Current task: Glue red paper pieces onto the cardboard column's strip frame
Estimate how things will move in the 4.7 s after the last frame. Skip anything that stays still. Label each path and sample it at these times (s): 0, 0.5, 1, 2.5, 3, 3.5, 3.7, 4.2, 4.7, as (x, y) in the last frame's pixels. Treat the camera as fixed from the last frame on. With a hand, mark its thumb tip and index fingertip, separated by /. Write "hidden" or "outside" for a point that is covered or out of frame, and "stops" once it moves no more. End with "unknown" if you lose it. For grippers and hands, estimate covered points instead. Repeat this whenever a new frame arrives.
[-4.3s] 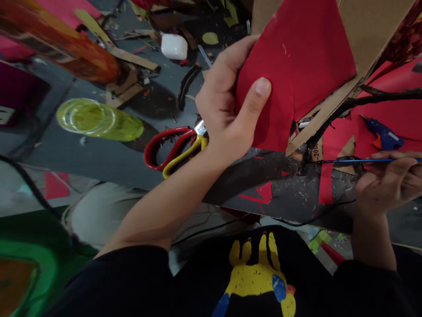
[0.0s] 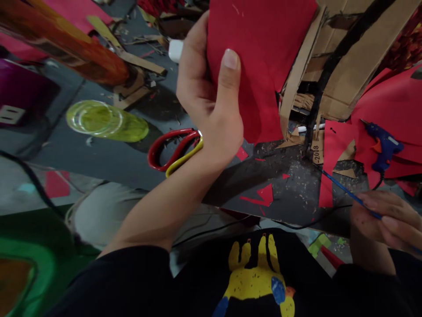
cardboard strip frame covered with red paper: (287, 63) (300, 78) (312, 90) (321, 99) (317, 97) (319, 99) (317, 97) (321, 101) (318, 99)
thin blue paintbrush: hidden hidden (368, 180) (377, 184) (370, 182) (376, 180) (372, 181) (380, 182) (377, 180)

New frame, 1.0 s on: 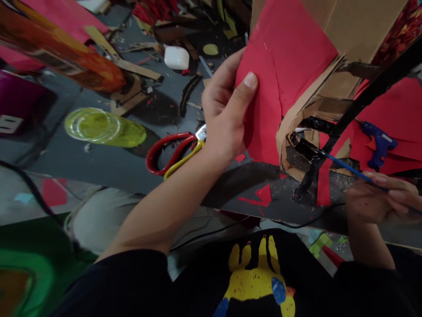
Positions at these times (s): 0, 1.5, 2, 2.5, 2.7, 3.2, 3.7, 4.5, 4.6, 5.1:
cardboard strip frame covered with red paper: (303, 92) (312, 99) (309, 98) (310, 100) (308, 98) (312, 102) (309, 99) (309, 99) (308, 98) (309, 95)
thin blue paintbrush: (361, 176) (369, 179) (363, 178) (369, 176) (364, 177) (371, 177) (369, 176) stops
left hand: (252, 91)/(253, 51) (262, 87)/(269, 62) (260, 84)/(265, 60) (265, 85)/(265, 61) (260, 85)/(265, 61) (265, 89)/(268, 63) (265, 89)/(265, 61) (257, 93)/(262, 60) (257, 92)/(260, 59) (259, 91)/(265, 56)
right hand: (392, 196)/(403, 194) (389, 192)/(410, 197) (382, 199)/(394, 193) (387, 190)/(376, 188) (387, 196)/(390, 188) (391, 195)/(403, 194) (395, 191)/(396, 185) (390, 193)/(399, 188) (388, 191)/(400, 190) (392, 192)/(404, 193)

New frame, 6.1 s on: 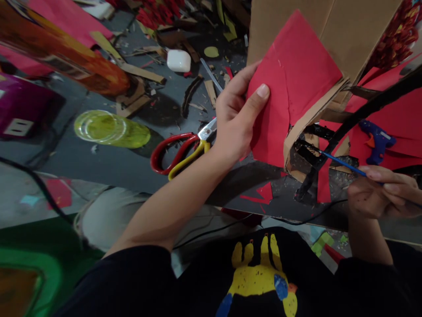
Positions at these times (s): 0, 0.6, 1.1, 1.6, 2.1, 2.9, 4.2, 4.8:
cardboard strip frame covered with red paper: (310, 97) (308, 96) (309, 96) (311, 97) (312, 108) (314, 111) (316, 112) (311, 103)
left hand: (262, 98)/(265, 64) (261, 95)/(264, 62) (263, 96)/(266, 63) (263, 96)/(266, 65) (270, 108)/(277, 72) (272, 113)/(279, 75) (271, 114)/(279, 77) (268, 106)/(273, 71)
right hand: (387, 200)/(389, 188) (385, 196)/(372, 195) (380, 195)/(387, 202) (388, 201)/(374, 202) (382, 201)/(366, 198) (383, 199)/(396, 195) (395, 187)/(413, 191) (384, 188)/(408, 199)

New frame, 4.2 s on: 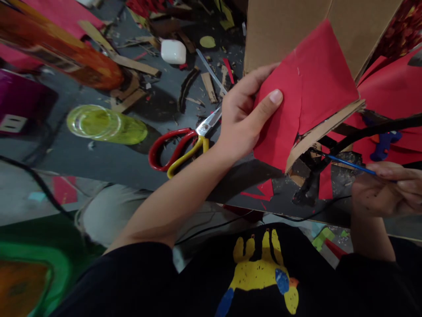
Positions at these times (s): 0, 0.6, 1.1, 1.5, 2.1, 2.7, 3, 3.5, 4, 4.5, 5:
cardboard strip frame covered with red paper: (319, 104) (314, 95) (314, 94) (313, 92) (310, 89) (307, 84) (306, 82) (306, 81) (307, 85) (305, 83) (303, 79)
thin blue paintbrush: (369, 172) (368, 173) (369, 171) (369, 173) (364, 172) (362, 170) (362, 169) (360, 168) (358, 170) (360, 170) (363, 170)
left hand: (271, 106)/(280, 66) (268, 98)/(273, 59) (267, 97)/(274, 57) (266, 89)/(274, 57) (262, 90)/(271, 54) (259, 84)/(263, 46) (258, 76)/(267, 48) (258, 75)/(258, 42) (259, 85)/(263, 46) (256, 87)/(260, 42) (253, 87)/(256, 38)
right hand: (404, 184)/outside (391, 185)/(418, 197) (390, 191)/outside (381, 186)/(403, 187) (385, 189)/(396, 183) (383, 186)/(397, 182) (384, 186)/(396, 182) (382, 186)/(389, 179) (375, 185)/(365, 184) (378, 190)/(368, 186) (418, 190)/(397, 177)

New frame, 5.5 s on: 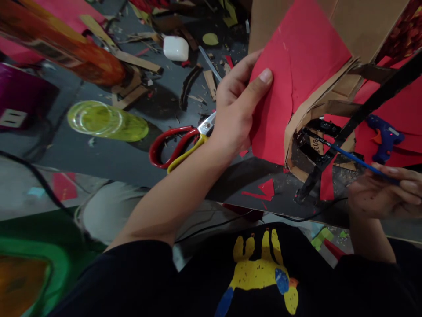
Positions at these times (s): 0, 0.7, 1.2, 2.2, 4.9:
thin blue paintbrush: (365, 166) (366, 166) (364, 166) (363, 168) (361, 177)
left hand: (268, 78)/(273, 53) (273, 67)/(274, 54) (270, 80)/(277, 54) (268, 78)/(271, 47) (272, 93)/(286, 45)
right hand: (397, 176)/(398, 171) (400, 182)/(418, 186) (389, 173)/(406, 184) (382, 174)/(374, 185) (364, 196)/(369, 199)

